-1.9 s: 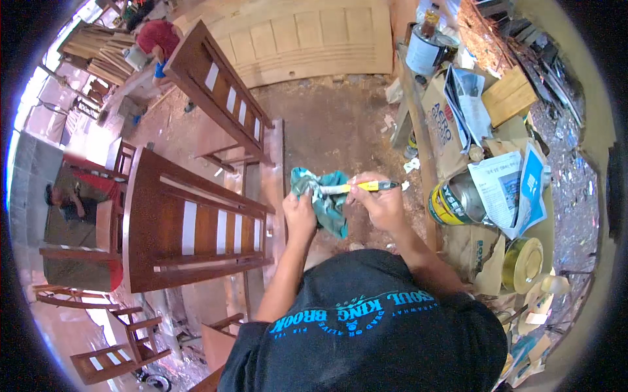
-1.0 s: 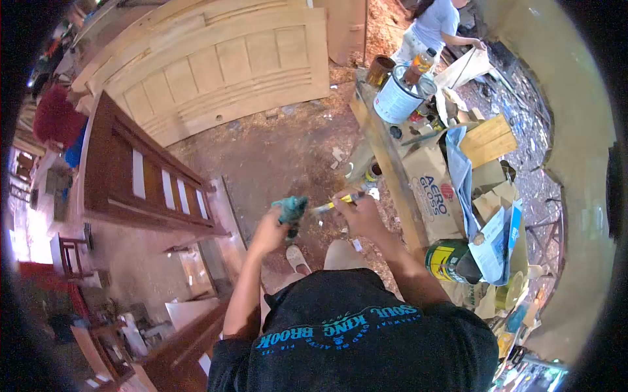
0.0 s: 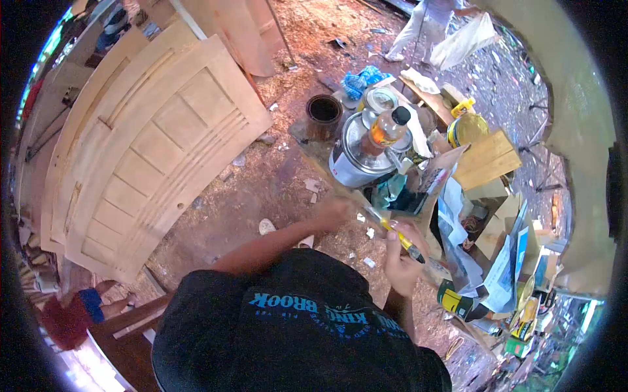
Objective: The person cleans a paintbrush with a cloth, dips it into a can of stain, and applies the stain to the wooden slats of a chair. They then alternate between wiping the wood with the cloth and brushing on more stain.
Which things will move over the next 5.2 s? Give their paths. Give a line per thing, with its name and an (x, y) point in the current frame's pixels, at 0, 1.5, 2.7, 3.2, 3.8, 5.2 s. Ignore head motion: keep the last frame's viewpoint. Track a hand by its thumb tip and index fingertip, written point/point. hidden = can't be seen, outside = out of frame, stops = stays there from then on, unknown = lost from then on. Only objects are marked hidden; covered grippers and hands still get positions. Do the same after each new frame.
yellow-handled paintbrush: (389, 226) (218, 251) (246, 322) (251, 324) (255, 326) (220, 312)
small open can of brown stain: (323, 117) (250, 259) (261, 326) (263, 322) stops
left hand: (349, 215)/(344, 209) (261, 267)/(229, 259) (259, 319)/(263, 334) (263, 315)/(267, 332) (287, 342)/(285, 348) (277, 335)/(275, 341)
right hand: (392, 234)/(394, 227) (217, 240)/(215, 239) (241, 320)/(240, 320) (247, 322)/(246, 322) (251, 330)/(249, 328) (221, 305)/(217, 307)

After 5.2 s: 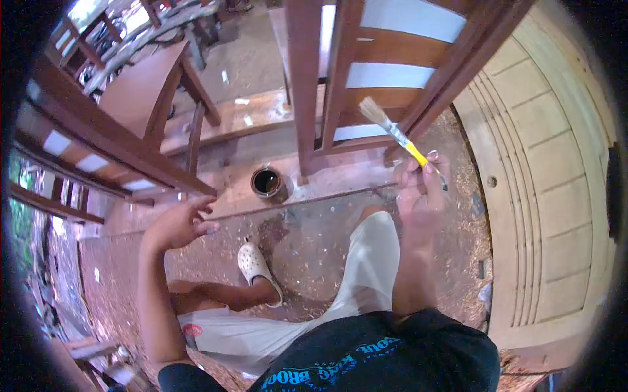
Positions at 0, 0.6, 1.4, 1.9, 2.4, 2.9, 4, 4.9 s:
yellow-handled paintbrush: (405, 143) (434, 131) (412, 179) (416, 181) (415, 173) (414, 159) (411, 157) (418, 150)
left hand: (220, 228)/(211, 200) (228, 209)/(225, 195) (318, 251)/(330, 207) (310, 208)/(324, 201) (344, 201)/(348, 192) (331, 223)/(337, 200) stops
right hand: (428, 167)/(429, 152) (454, 148)/(449, 139) (417, 184)/(415, 181) (423, 187)/(420, 186) (417, 181)/(417, 176) (421, 161)/(417, 158) (418, 159)/(413, 156) (429, 156)/(421, 152)

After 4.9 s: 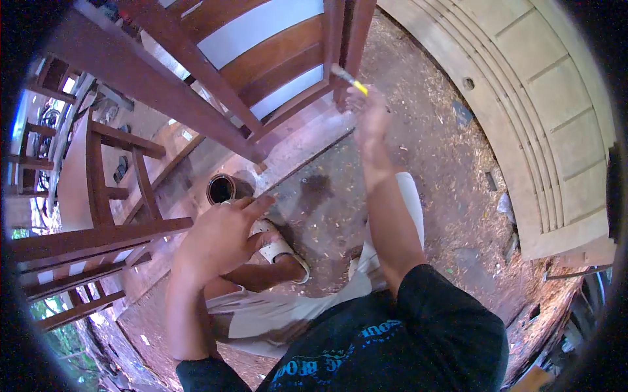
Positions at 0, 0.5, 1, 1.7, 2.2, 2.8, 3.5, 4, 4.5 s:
yellow-handled paintbrush: (357, 85) (358, 147) (361, 129) (298, 15) outside outside outside outside outside
left hand: (270, 236)/(268, 200) (257, 224)/(268, 209) (143, 167)/(159, 152) (214, 238)/(206, 210) (205, 244)/(196, 216) stops
right hand: (373, 87)/(362, 85) (369, 141)/(364, 144) (373, 127)/(367, 125) (312, 15)/(309, 8) outside outside outside outside outside

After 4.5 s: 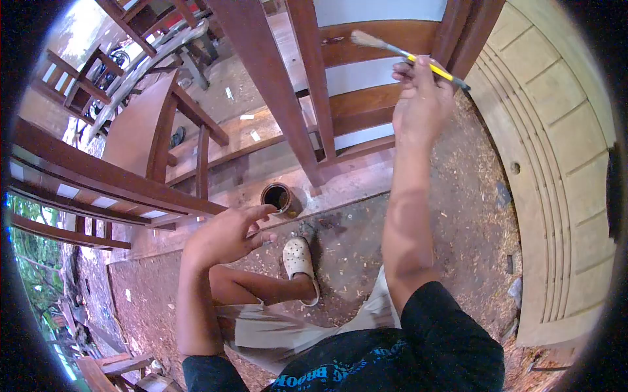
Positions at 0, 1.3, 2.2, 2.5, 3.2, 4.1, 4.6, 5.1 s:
yellow-handled paintbrush: (409, 57) hidden hidden hidden hidden hidden (334, 217) (332, 222)
blue and white striped cloth: hidden hidden hidden hidden hidden (578, 303) (379, 193) (364, 183)
left hand: (274, 238)/(270, 210) (359, 205)/(356, 194) (406, 221)/(400, 215) (384, 196)/(377, 192) (385, 192)/(378, 194) (380, 202)/(379, 195) (335, 241)/(338, 228) (326, 247)/(332, 234)
right hand: (418, 57)/(418, 54) (426, 232)/(429, 222) unknown

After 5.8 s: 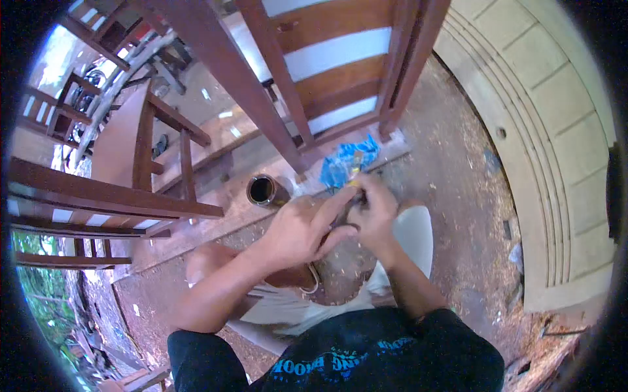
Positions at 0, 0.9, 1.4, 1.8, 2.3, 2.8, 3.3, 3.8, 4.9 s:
yellow-handled paintbrush: (354, 182) (340, 38) (337, 38) (347, 38) (307, 195) (322, 231) (319, 227) hidden hidden
blue and white striped cloth: (348, 162) (348, 162) (348, 162) (348, 162) (348, 162) (348, 162) (344, 161) (340, 196) (315, 113)
left hand: (350, 232)/(350, 191) (325, 226)/(320, 215) (329, 227)/(322, 217) (331, 226)/(323, 216) (336, 224)/(331, 194) (330, 237)/(328, 221) (325, 237)/(321, 223) (330, 211)/(323, 203) (312, 190)/(310, 186)
right hand: (349, 197)/(356, 175) (359, 44)/(351, 37) (357, 44)/(348, 37) (368, 45)/(360, 36) (322, 229)/(330, 194) (372, 147)/(378, 152) (374, 151)/(377, 147) (349, 182)/(352, 178) (339, 95)/(334, 72)

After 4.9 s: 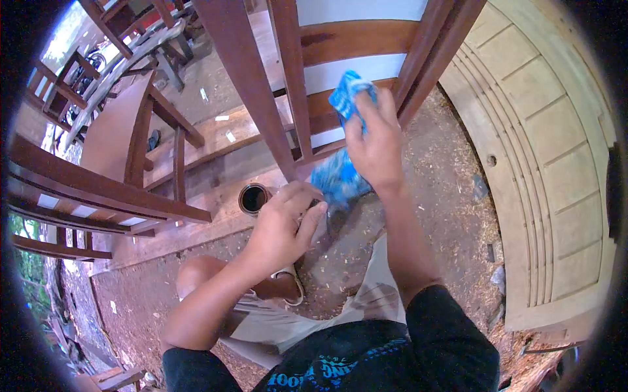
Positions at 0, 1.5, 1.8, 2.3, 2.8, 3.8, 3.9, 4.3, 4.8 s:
blue and white striped cloth: (345, 137) (329, 63) (337, 60) (328, 56) (349, 97) (355, 136) (354, 121) (325, 102) (323, 103)
left hand: (320, 208)/(317, 203) (327, 225)/(321, 221) (326, 225)/(321, 221) (329, 228)/(323, 223) (329, 227)/(321, 221) (324, 232)/(317, 225) stops
right hand: (355, 116)/(353, 93) (334, 79)/(329, 63) (338, 79)/(334, 60) (329, 77)/(323, 61) (391, 86)/(382, 83) (381, 59)/(370, 57) (351, 58)/(365, 59) (313, 49)/(339, 50) (313, 55)/(338, 54)

